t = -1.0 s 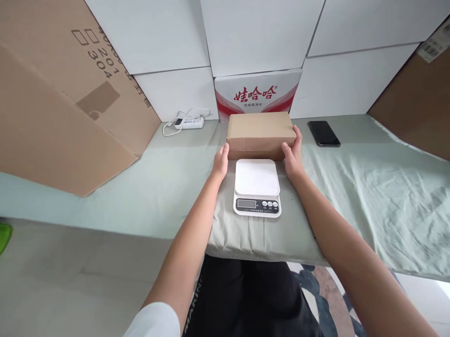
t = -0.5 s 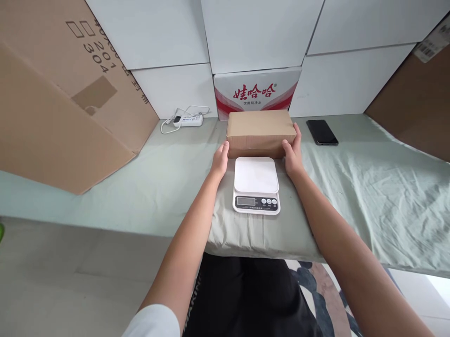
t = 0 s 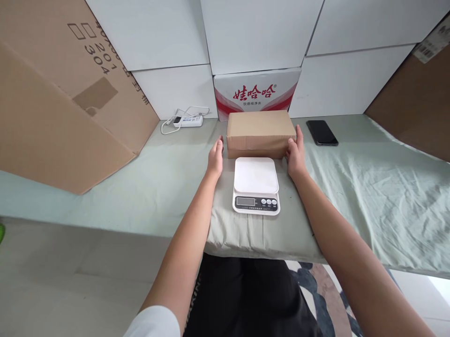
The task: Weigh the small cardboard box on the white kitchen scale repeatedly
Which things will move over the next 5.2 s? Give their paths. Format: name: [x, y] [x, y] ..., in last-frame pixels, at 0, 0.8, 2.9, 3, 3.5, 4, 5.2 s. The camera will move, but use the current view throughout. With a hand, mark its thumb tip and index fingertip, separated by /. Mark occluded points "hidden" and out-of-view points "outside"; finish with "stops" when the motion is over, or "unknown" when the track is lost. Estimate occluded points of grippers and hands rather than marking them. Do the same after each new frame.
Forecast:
small brown cardboard box: [261, 134] [272, 128] [261, 135] [261, 135] [261, 135] [270, 121] [268, 158]
left hand: [219, 137]/[223, 135] [222, 159]/[226, 136] [211, 134]/[218, 131] [199, 132]/[207, 129] [218, 137]/[231, 137] [206, 152]/[226, 140] [211, 181]/[227, 165]
right hand: [287, 141]/[296, 124] [303, 149]/[320, 117] unknown

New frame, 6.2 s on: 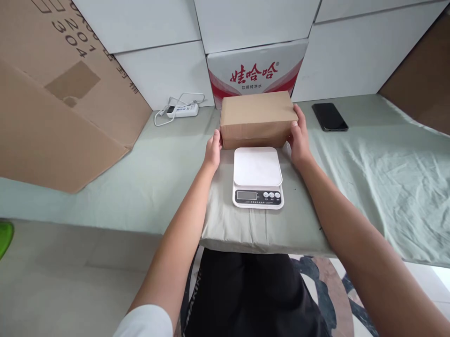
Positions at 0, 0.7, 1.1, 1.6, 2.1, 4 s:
small brown cardboard box: [258, 120] [258, 120] [258, 120] [259, 114] [275, 123] [275, 107]
left hand: [214, 127]/[227, 127] [197, 125]/[207, 121] [214, 128]/[228, 127] [218, 131]/[226, 123] [212, 164]/[223, 137] [206, 137]/[225, 123]

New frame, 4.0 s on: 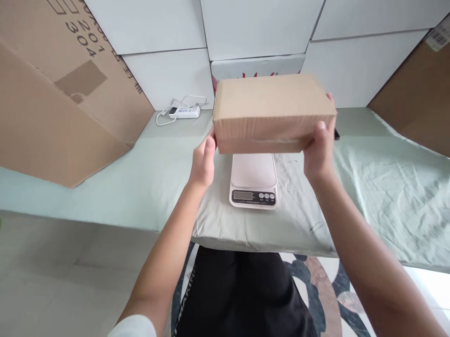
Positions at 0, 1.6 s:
small brown cardboard box: [272, 114] [263, 115]
right hand: [310, 131]/[321, 96] [292, 140]/[307, 106]

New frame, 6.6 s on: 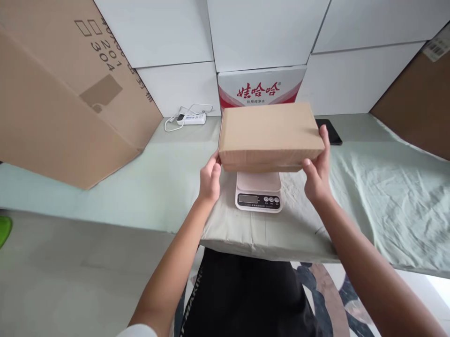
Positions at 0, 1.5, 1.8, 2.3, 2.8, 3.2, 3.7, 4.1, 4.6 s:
small brown cardboard box: [269, 139] [269, 155] [268, 156] [268, 156] [268, 156] [267, 156] [269, 153] [270, 109] [261, 132]
left hand: [216, 159]/[226, 145] [222, 177]/[229, 161] [223, 177]/[230, 161] [224, 176]/[231, 163] [223, 175]/[232, 166] [223, 176]/[232, 165] [221, 176]/[230, 161] [217, 126]/[231, 122] [216, 132]/[228, 132]
right hand: [301, 162]/[315, 126] [301, 178]/[314, 146] [297, 177]/[306, 149] [297, 176]/[298, 154] [301, 176]/[307, 150] [302, 175]/[307, 150] [302, 173]/[312, 143] [303, 134]/[319, 99] [289, 136]/[298, 121]

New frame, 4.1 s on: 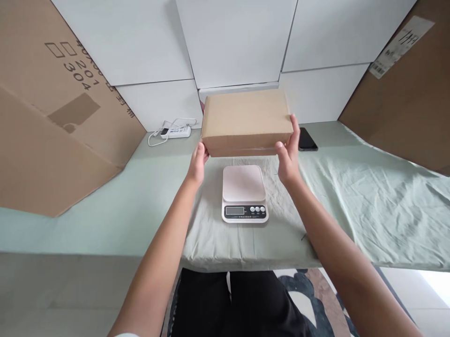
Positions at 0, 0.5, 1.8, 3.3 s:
small brown cardboard box: [247, 124] [244, 143] [253, 167] [244, 146]
left hand: [197, 142]/[213, 137] [200, 146]/[213, 145] [206, 193]/[215, 171] [198, 150]/[207, 146]
right hand: [278, 146]/[289, 114] [269, 146]/[276, 131] [278, 187]/[293, 156] unknown

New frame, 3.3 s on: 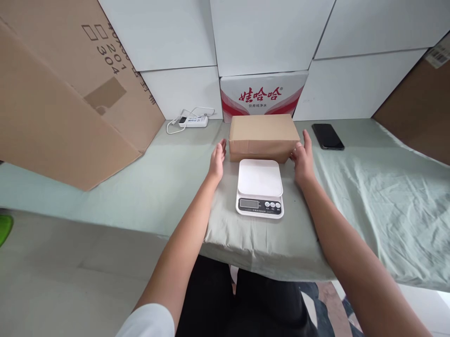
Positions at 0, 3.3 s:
left hand: [217, 140]/[225, 137] [227, 138]/[230, 140]

